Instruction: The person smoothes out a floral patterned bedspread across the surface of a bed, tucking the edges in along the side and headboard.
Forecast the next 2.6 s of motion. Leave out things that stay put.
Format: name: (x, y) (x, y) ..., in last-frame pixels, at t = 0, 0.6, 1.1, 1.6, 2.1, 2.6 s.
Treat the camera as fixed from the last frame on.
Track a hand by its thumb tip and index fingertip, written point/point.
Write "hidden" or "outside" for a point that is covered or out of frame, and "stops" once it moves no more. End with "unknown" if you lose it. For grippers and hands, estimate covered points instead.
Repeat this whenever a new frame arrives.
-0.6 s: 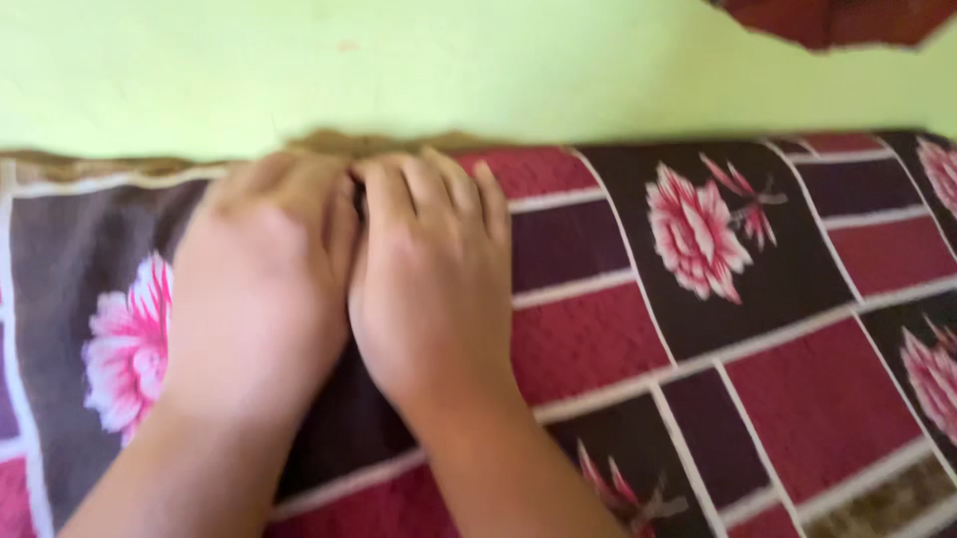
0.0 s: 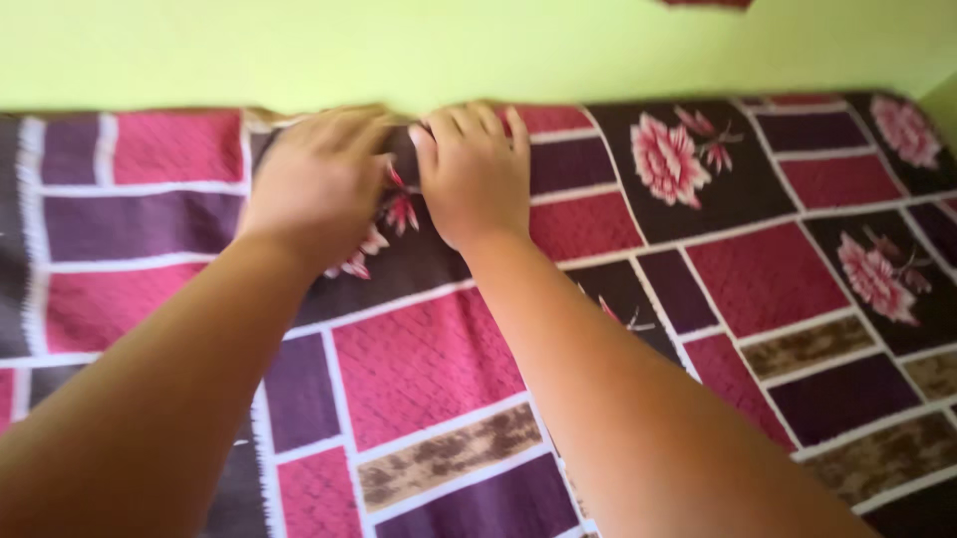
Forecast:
floral patchwork bedspread: (478, 329) (531, 293) (464, 263) (421, 202) (405, 223) (401, 208)
left hand: (376, 152)/(371, 124) (246, 144)/(251, 117) (293, 124)/(295, 109) (225, 120)/(212, 92) (156, 84)/(135, 134) (136, 128)/(95, 144)
right hand: (420, 130)/(427, 122) (320, 140)/(335, 102) (332, 129)/(334, 121) (236, 118)/(225, 75) (181, 96)/(184, 73) (146, 84)/(131, 72)

